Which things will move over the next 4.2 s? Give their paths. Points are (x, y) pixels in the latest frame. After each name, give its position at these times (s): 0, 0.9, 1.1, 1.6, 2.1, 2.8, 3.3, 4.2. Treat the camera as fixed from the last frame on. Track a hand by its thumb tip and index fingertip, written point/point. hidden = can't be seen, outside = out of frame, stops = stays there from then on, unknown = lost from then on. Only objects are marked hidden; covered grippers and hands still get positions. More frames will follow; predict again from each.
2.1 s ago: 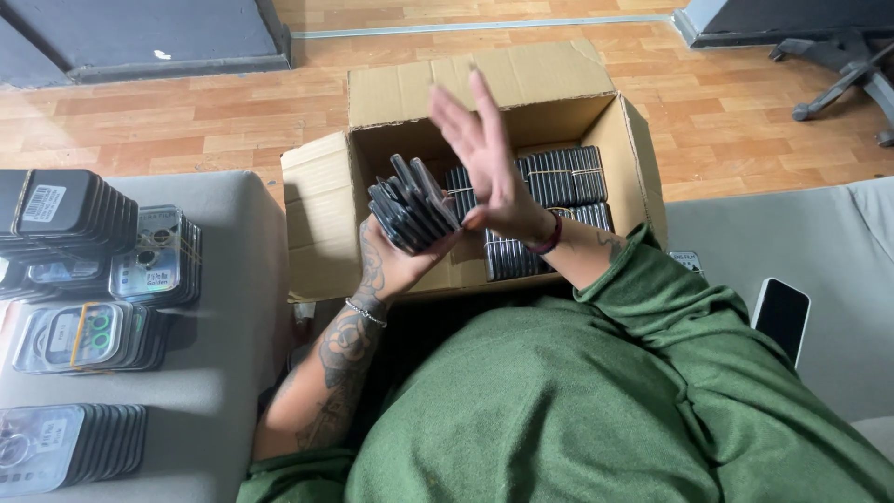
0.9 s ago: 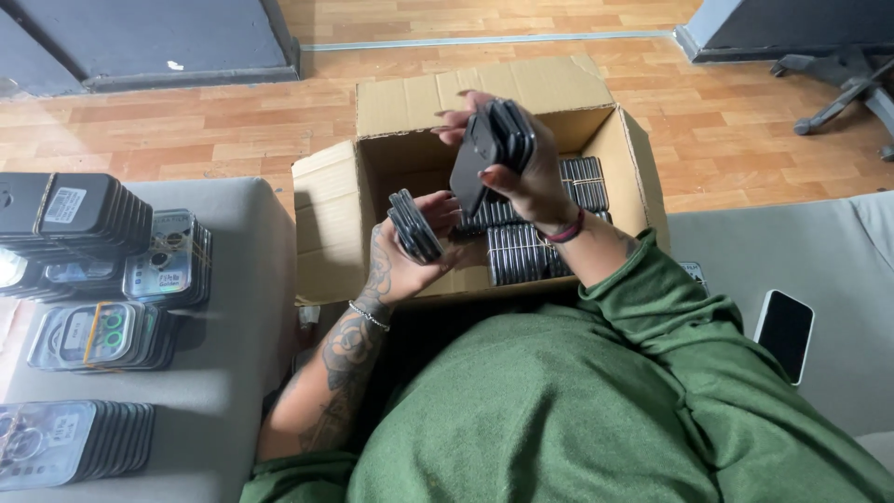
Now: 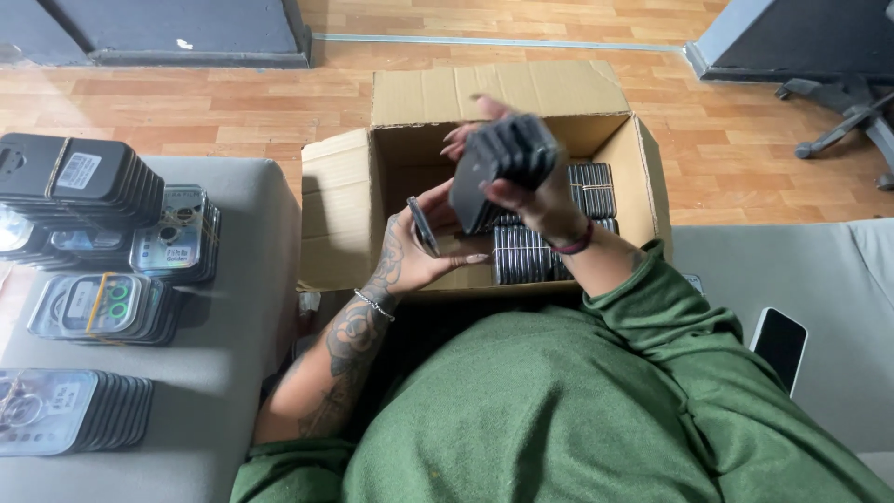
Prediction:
loose stack of black lens protector packs: (496, 170) (443, 224) (501, 164) (514, 159) (472, 181) (444, 204) (445, 206) (382, 192)
left hand: (482, 264)/(461, 187) (469, 262)/(461, 207) (473, 253)/(454, 184) (475, 245)/(458, 184) (475, 240)/(451, 178) (467, 242)/(448, 200) (478, 247)/(466, 212) (435, 194)/(396, 154)
right hand: (468, 208)/(469, 114) (429, 269)/(422, 168) (480, 194)/(485, 96) (492, 180)/(503, 82) (498, 168)/(500, 67) (448, 238)/(433, 142) (445, 174)/(460, 125) (421, 200)/(409, 154)

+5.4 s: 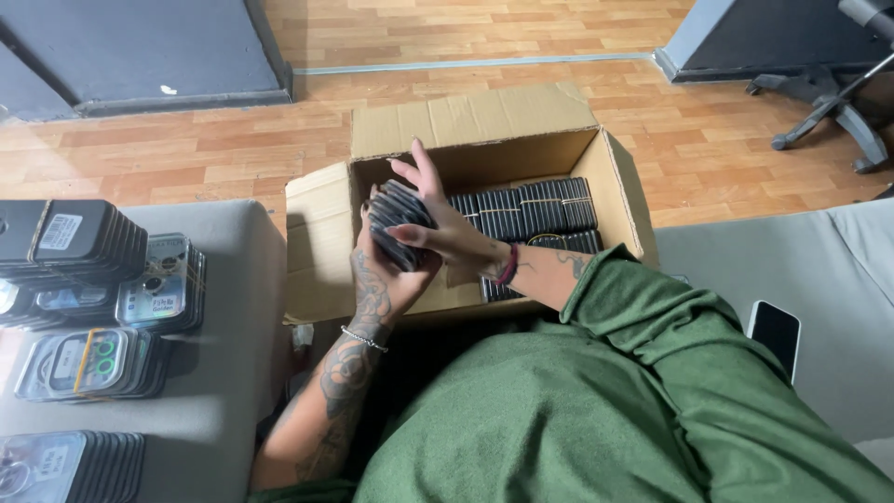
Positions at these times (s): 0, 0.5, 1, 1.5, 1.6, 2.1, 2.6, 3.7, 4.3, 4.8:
loose stack of black lens protector packs: (400, 224) (413, 226) (426, 227) (418, 231) (418, 237) (418, 236) (411, 246) (414, 229) (408, 235) (391, 242)
left hand: (435, 247)/(368, 177) (426, 249)/(419, 219) (454, 273)/(383, 182) (449, 280)/(392, 188) (451, 276)/(397, 188) (381, 207)/(439, 215) (458, 271)/(402, 190) (454, 271)/(419, 198) (447, 264)/(410, 215) (380, 228)/(407, 209)
right hand: (394, 233)/(414, 138) (411, 282)/(380, 159) (416, 270)/(407, 152) (413, 278)/(407, 158) (409, 280)/(400, 161) (413, 277)/(397, 172) (406, 285)/(386, 185) (439, 223)/(418, 138) (431, 227)/(392, 166) (439, 322)/(457, 319)

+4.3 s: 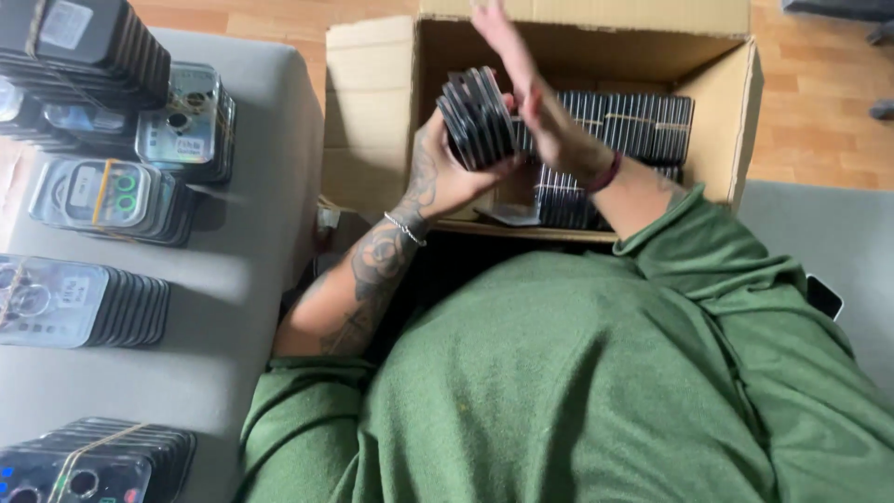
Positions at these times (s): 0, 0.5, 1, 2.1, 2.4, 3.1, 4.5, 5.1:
loose stack of black lens protector packs: (476, 120) (459, 122) (458, 140) (513, 151) (511, 148) (518, 143) (495, 180) (495, 180)
left hand: (514, 163)/(483, 96) (449, 102)/(489, 83) (501, 214)/(520, 156) (513, 204)/(507, 110) (514, 204)/(508, 117) (517, 195)/(499, 130) (490, 244)/(514, 186) (488, 241)/(512, 196)
right hand: (529, 104)/(492, 13) (480, 229)/(499, 231) (476, 240)/(503, 214) (541, 165)/(510, 125) (547, 187)/(522, 121) (541, 170)/(532, 110) (506, 194)/(521, 174) (500, 196)/(512, 179)

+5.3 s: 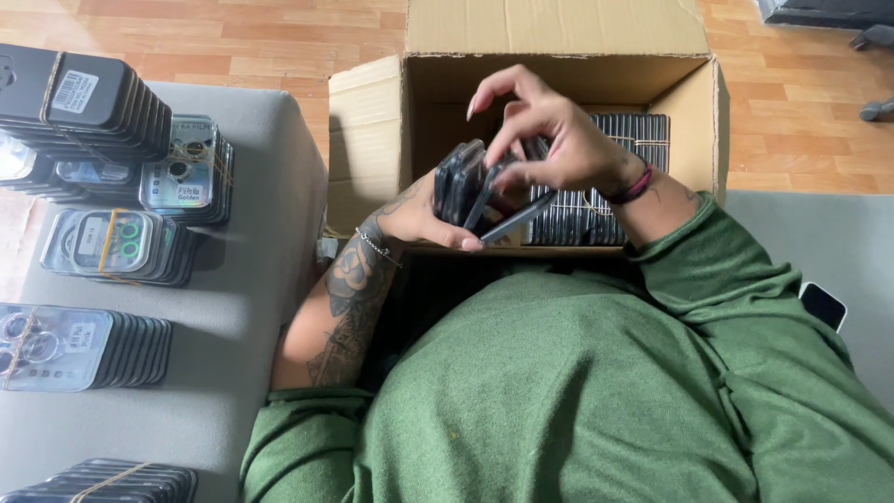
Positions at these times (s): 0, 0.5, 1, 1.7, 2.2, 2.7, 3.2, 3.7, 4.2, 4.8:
loose stack of black lens protector packs: (482, 190) (462, 139) (463, 148) (450, 149) (437, 142) (437, 136) (455, 135) (467, 143) (474, 142) (470, 148)
left hand: (475, 248)/(498, 179) (491, 170)/(490, 132) (502, 192)/(485, 151) (486, 187)/(484, 132) (468, 170)/(498, 144) (503, 165)/(475, 128) (504, 188)/(406, 87) (500, 183)/(411, 79) (510, 190)/(428, 83) (426, 92)/(506, 87)
right hand: (497, 196)/(489, 177) (521, 52)/(517, 79) (509, 74)/(489, 73) (473, 159)/(474, 53) (518, 121)/(548, 79) (462, 169)/(492, 42) (497, 124)/(475, 54) (457, 191)/(441, 108) (481, 170)/(468, 78) (458, 200)/(456, 122)

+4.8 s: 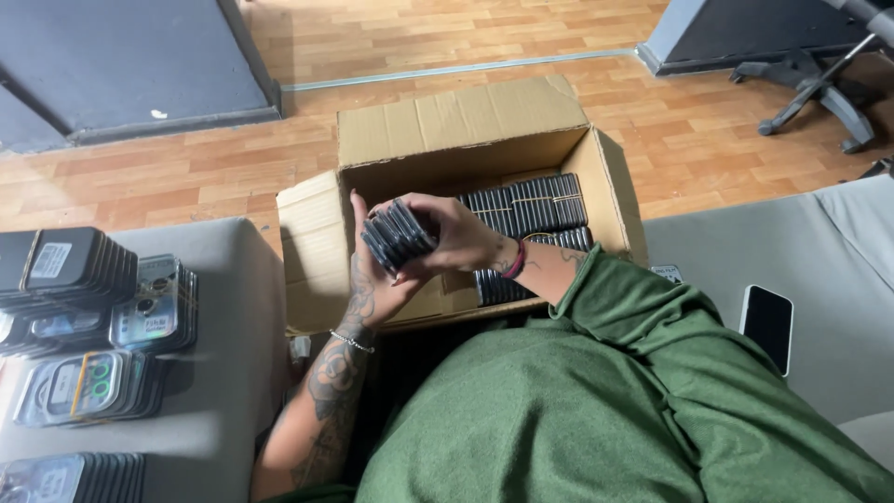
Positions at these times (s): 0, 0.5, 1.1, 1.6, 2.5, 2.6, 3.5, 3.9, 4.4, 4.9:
loose stack of black lens protector packs: (400, 235) (405, 227) (403, 241) (449, 182) (406, 230) (415, 220) (410, 230) (409, 218) (389, 224) (390, 236)
left hand: (353, 200)/(422, 181) (448, 272)/(382, 196) (409, 244)/(407, 196) (427, 263)/(347, 193) (450, 272)/(405, 215) (454, 268)/(419, 212) (445, 267)/(414, 217) (442, 248)/(404, 194) (411, 240)/(380, 186) (424, 246)/(350, 178)
right hand: (397, 279)/(383, 217) (405, 259)/(384, 183) (403, 280)/(372, 208) (421, 210)/(419, 145) (406, 242)/(393, 193) (404, 253)/(390, 190) (408, 247)/(395, 175) (446, 155)/(432, 126) (443, 150)/(418, 103) (416, 244)/(379, 162)

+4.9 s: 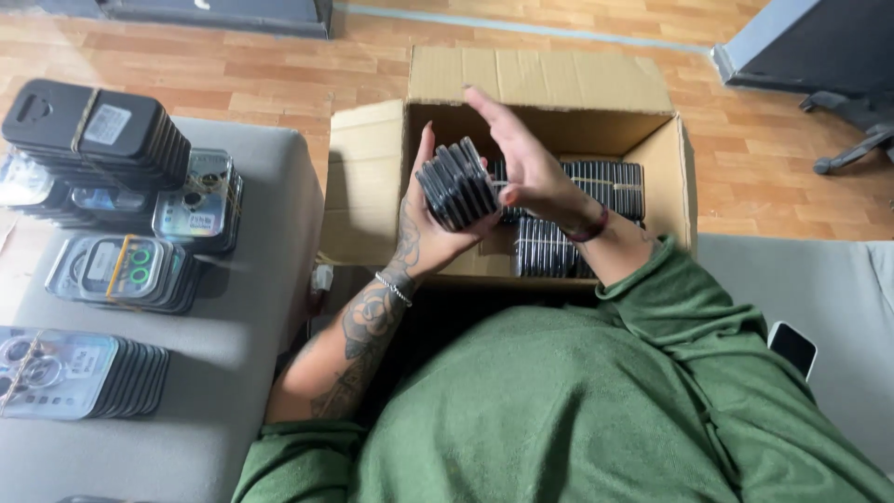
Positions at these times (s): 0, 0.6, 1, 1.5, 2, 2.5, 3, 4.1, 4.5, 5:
loose stack of black lens protector packs: (457, 186) (453, 182) (466, 168) (465, 178) (465, 186) (469, 191) (480, 199) (536, 134) (476, 191) (489, 184)
left hand: (492, 204)/(428, 112) (454, 143)/(489, 151) (445, 142)/(489, 155) (427, 137)/(474, 160) (505, 221)/(461, 132) (451, 121)/(511, 149) (461, 170)/(472, 159) (502, 243)/(412, 119) (490, 242)/(431, 125) (503, 245)/(450, 127)
right hand: (499, 200)/(465, 101) (532, 147)/(514, 64) (506, 152)/(516, 58) (470, 216)/(462, 116) (469, 231)/(454, 120) (460, 223)/(446, 130) (469, 250)/(456, 141) (502, 166)/(530, 73) (463, 232)/(464, 131) (479, 209)/(498, 95)

